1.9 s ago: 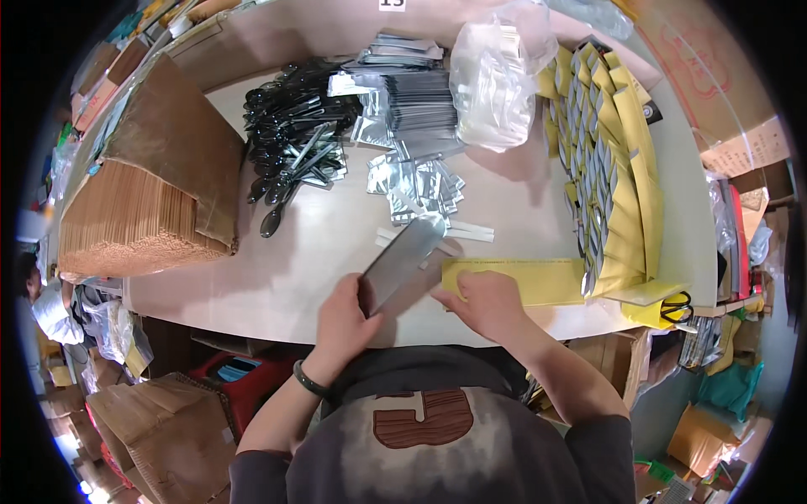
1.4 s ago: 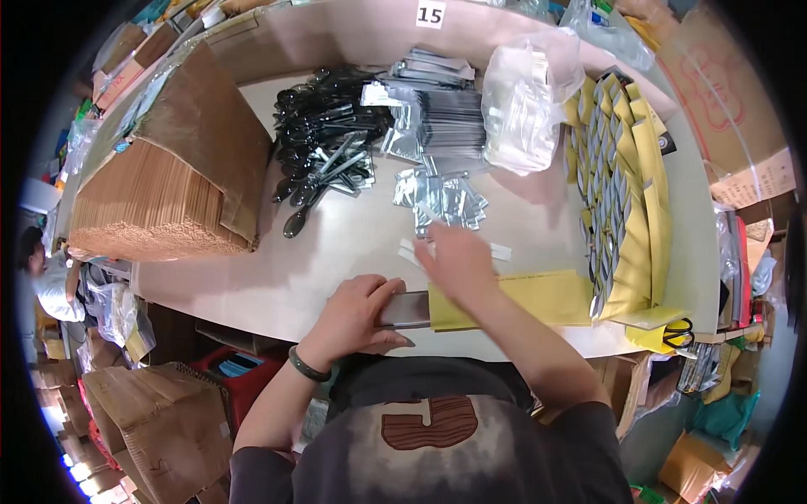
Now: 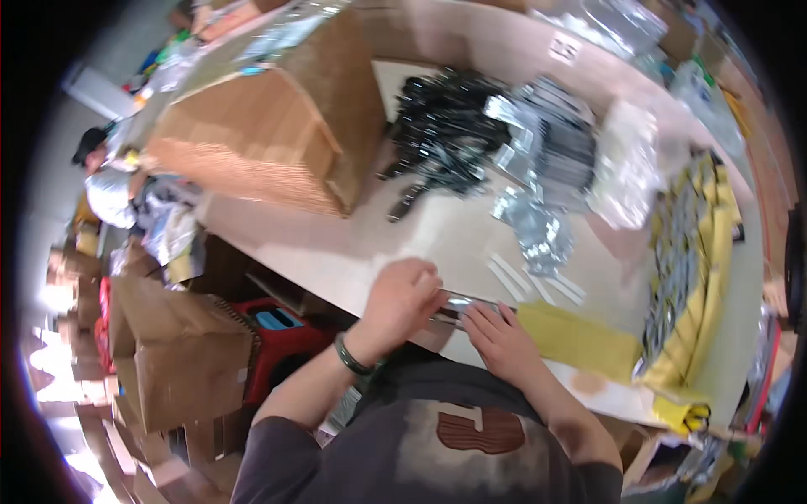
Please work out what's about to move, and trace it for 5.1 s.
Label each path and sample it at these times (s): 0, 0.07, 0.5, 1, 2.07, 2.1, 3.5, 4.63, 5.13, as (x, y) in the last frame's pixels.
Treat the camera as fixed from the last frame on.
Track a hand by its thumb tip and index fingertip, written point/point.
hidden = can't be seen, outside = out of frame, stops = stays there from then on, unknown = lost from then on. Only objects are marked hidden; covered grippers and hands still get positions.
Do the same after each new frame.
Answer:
long metal scoop tray: (469, 312) (469, 312) (469, 312) (469, 312) (532, 324) (544, 342) (455, 315) stops
black plastic spoon: hidden hidden hidden hidden hidden hidden (440, 197) (420, 270) (428, 296)
white wrapped toothpick: hidden hidden hidden hidden hidden hidden (554, 270) (449, 304) (447, 307)
left hand: (426, 285)/(425, 279) (391, 237)/(389, 229) (280, 123)/(271, 120) (386, 300)/(385, 295) (474, 356)/(479, 323) (489, 372)/(507, 334) (424, 211)/(429, 199) (405, 289)/(412, 272) (401, 309)/(416, 299)
right hand: (473, 344)/(463, 324) (477, 342)/(467, 322) (498, 346)/(488, 325) (514, 348)/(494, 332) (581, 336)/(591, 318) (562, 341)/(570, 318) (564, 281)/(567, 276) (468, 325)/(465, 318) (524, 299)/(536, 279)

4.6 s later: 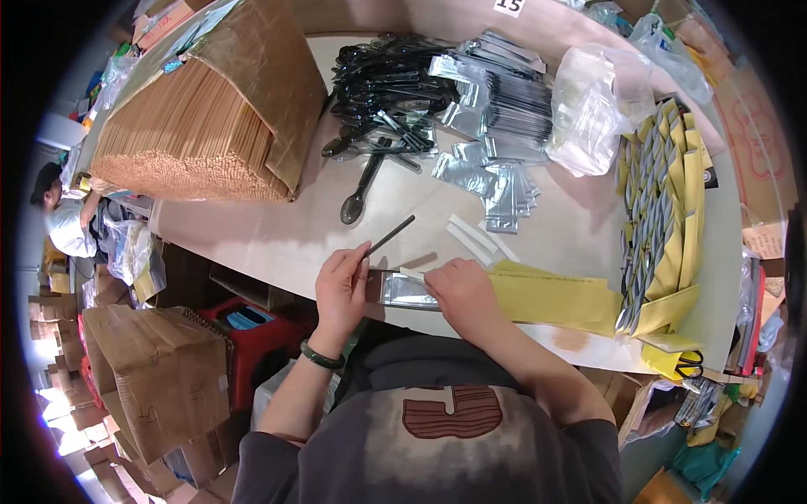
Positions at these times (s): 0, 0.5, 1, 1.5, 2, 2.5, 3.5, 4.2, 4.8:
long metal scoop tray: (416, 291) (416, 291) (416, 291) (416, 291) (416, 291) (414, 277) (514, 304) (444, 285) (420, 286)
yellow paper sleeve: (550, 301) (550, 301) (553, 308) (555, 302) (535, 312) (553, 312) hidden hidden hidden
yellow paper sleeve: hidden hidden hidden hidden hidden hidden (573, 306) (544, 299) (544, 299)
black plastic spoon: (378, 243) (391, 269) (403, 284) (427, 288) (420, 293) hidden hidden hidden hidden
wooden chopsticks: hidden hidden hidden (173, 133) (415, 275) hidden hidden hidden hidden
silver foil packet: (411, 291) (426, 287) (426, 287) (426, 287) (430, 271) hidden hidden hidden hidden
white wrapped toothpick: hidden (506, 210) (551, 192) (551, 192) (551, 192) (551, 192) (551, 192) (550, 194) (452, 190)
left hand: (365, 265)/(370, 247) (364, 287)/(378, 274) (191, 144)/(190, 132) (163, 200)/(176, 199) (404, 281)/(391, 255) (421, 312)/(411, 256) (472, 341)/(489, 307) (410, 280)/(420, 238) (362, 189)/(360, 185)
right hand: (437, 294)/(432, 287) (493, 260)/(503, 237) (436, 313)/(422, 293) (458, 317)/(447, 301) (448, 317)/(445, 289) (442, 312)/(434, 276) (484, 319)/(498, 293) (555, 199)/(550, 188) (475, 209)/(473, 205)

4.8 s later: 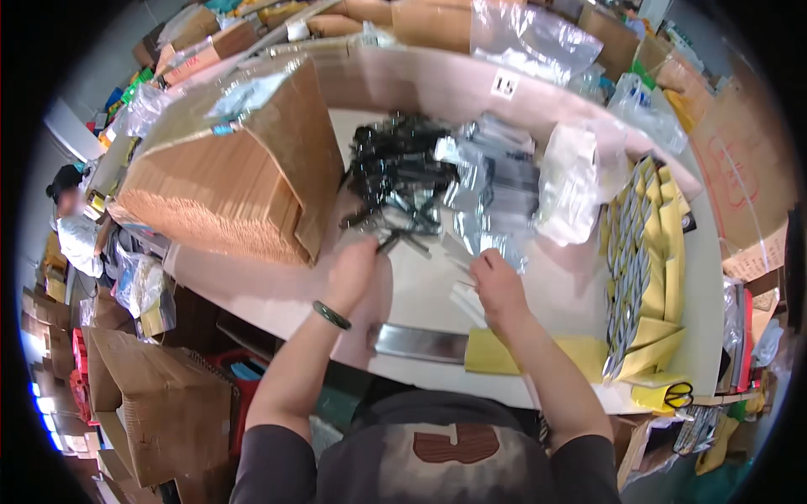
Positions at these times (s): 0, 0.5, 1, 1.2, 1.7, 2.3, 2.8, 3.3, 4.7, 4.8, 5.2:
long metal scoop tray: (426, 344) (426, 344) (426, 344) (426, 344) (426, 344) (426, 344) (426, 344) (445, 332) (453, 317) (453, 335) (444, 347)
black plastic spoon: (381, 247) (385, 315) (424, 339) (424, 339) (424, 339) (431, 345) (430, 347) hidden hidden hidden hidden
wooden chopsticks: hidden hidden hidden hidden hidden (212, 144) (419, 333) hidden hidden hidden hidden
silver foil packet: (485, 258) (433, 348) (433, 348) (433, 348) (433, 348) (433, 348) (433, 348) hidden hidden hidden hidden
bunch of white wrapped toothpicks: hidden hidden hidden (597, 120) (526, 281) (539, 285) stops
left hand: (378, 256)/(376, 252) (370, 327)/(382, 316) (277, 247)/(279, 232) (222, 165)/(218, 154) (221, 151)/(224, 143) (210, 169)/(209, 161) (375, 331)/(371, 324) (448, 360)/(452, 313) (418, 358)/(412, 329) (409, 360)/(406, 328) (410, 363)/(422, 317)
right hand: (477, 277)/(475, 274) (543, 286)/(547, 280) (568, 187)/(568, 160) (592, 139)/(602, 132) (512, 307)/(522, 275) (469, 379)/(459, 359) (473, 372)/(458, 357) (467, 365)/(464, 342) (479, 363)/(496, 364) (473, 356)/(489, 363) (463, 345)/(468, 348)

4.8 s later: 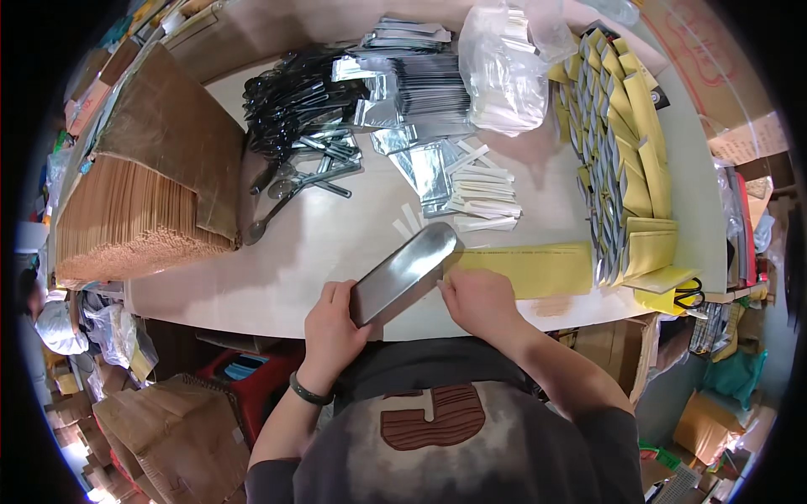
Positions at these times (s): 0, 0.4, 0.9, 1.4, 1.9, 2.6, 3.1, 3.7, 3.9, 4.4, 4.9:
long metal scoop tray: (406, 273) (397, 292) (367, 299) stops
black plastic spoon: hidden hidden hidden hidden hidden (314, 192) (300, 260) (362, 266) (357, 287) (398, 289) (397, 274)
silver foil packet: hidden hidden hidden hidden hidden hidden hidden (375, 299) (379, 302) (401, 275) (393, 271)
white wrapped toothpick: hidden hidden hidden hidden (404, 179) (419, 147) (408, 138) (377, 296) hidden hidden hidden
bunch of silver foil packets: (431, 111) (431, 111) (421, 127) (411, 157) (390, 170) stops
left hand: (368, 316)/(352, 283) (368, 320)/(362, 265) (422, 123)/(432, 98) (375, 161)/(391, 137) (292, 215)/(284, 188) (303, 210)/(303, 203) (297, 278)/(293, 272) (342, 277)/(339, 273) (343, 299)/(340, 295) (380, 293)/(377, 286) (164, 190)/(163, 193)
right hand: (438, 290)/(458, 292) (421, 282)/(428, 283) (476, 187)/(472, 182) (493, 191)/(490, 182) (428, 185)/(425, 177) (441, 158)/(440, 153) (416, 158)/(418, 152) (404, 305)/(394, 294) (400, 299)/(394, 291) (440, 307)/(440, 286) (436, 303)/(419, 281)

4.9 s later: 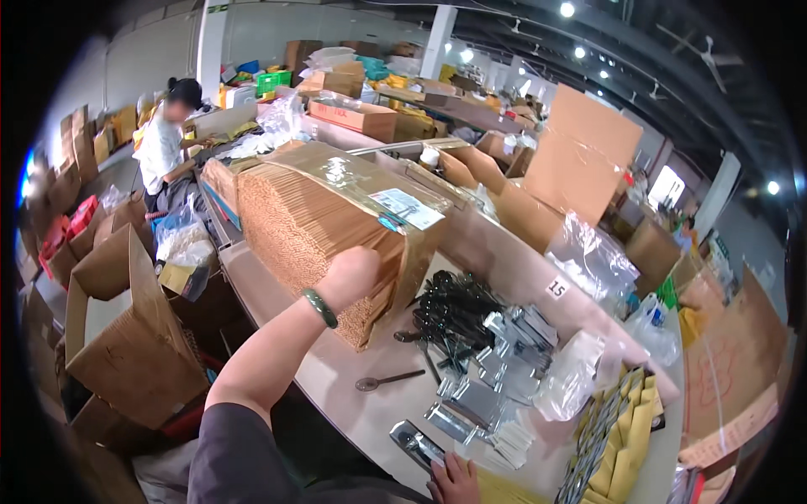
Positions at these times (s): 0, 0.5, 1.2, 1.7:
long metal scoop tray: (422, 450) (422, 450) (422, 450) (447, 427)
yellow paper sleeve: (502, 491) (499, 496) (482, 499) (589, 473)
left hand: (368, 272)/(365, 272) (333, 351)/(337, 351) (424, 466)/(430, 445) (398, 450)/(397, 429)
right hand: (429, 484)/(433, 464) (435, 486)/(431, 470) (428, 488)/(444, 473) (523, 459)/(527, 454)

